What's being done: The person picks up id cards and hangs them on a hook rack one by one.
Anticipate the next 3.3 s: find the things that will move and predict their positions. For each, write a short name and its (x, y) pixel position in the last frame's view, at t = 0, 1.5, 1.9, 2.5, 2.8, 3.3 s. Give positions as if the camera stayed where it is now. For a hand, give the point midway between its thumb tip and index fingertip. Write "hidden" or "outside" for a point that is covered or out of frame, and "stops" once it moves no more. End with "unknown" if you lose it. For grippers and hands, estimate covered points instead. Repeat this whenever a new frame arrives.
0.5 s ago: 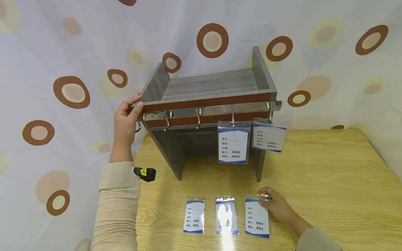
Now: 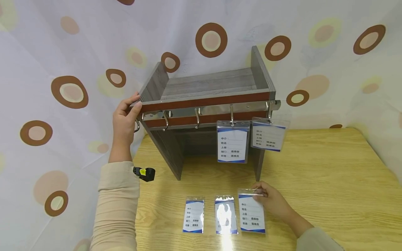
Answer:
white and blue ID card in clear sleeve: (252, 212) (239, 192) (232, 182) (223, 175) (219, 170) (209, 162)
right hand: (255, 190) (246, 172) (240, 161) (229, 153) (225, 149) (214, 141)

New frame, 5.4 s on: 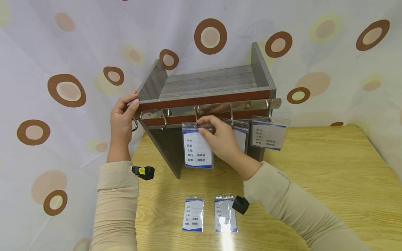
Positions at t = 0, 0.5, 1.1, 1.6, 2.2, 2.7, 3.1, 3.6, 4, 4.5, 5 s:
right hand: (203, 126) (207, 125) (214, 142) (219, 157) (223, 174) (228, 182) (230, 185) (231, 188) (231, 189) (231, 192) (230, 196)

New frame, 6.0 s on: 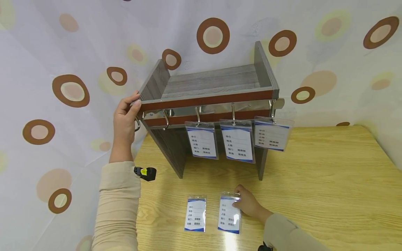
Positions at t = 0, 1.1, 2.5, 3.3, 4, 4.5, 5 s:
white and blue ID card in clear sleeve: (230, 213) (221, 207) (194, 179) (181, 163) (173, 154) (169, 152) (167, 152)
right hand: (236, 196) (225, 186) (200, 157) (186, 142) (177, 132) (174, 129) (172, 128)

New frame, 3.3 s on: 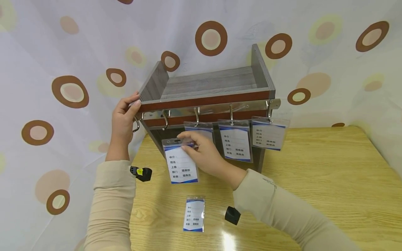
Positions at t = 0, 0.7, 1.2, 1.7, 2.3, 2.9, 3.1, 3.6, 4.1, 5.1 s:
white and blue ID card in clear sleeve: (180, 162) (172, 153) (168, 152) (166, 152) (168, 151) (168, 151) (169, 149) (169, 143) (169, 141) (172, 138)
right hand: (185, 141) (176, 132) (173, 129) (171, 128) (171, 128) (171, 129) (172, 129) (174, 128) (177, 132) (191, 141)

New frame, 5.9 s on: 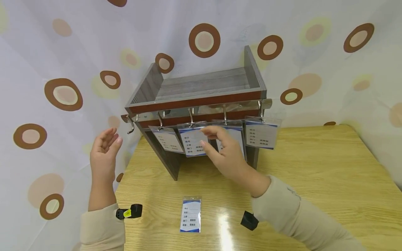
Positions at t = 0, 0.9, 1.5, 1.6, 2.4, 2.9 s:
left hand: (126, 133) (152, 165) (171, 182) (174, 184) (186, 194) (188, 194)
right hand: (207, 136) (243, 115) (260, 101) (261, 98) (261, 90) (260, 92)

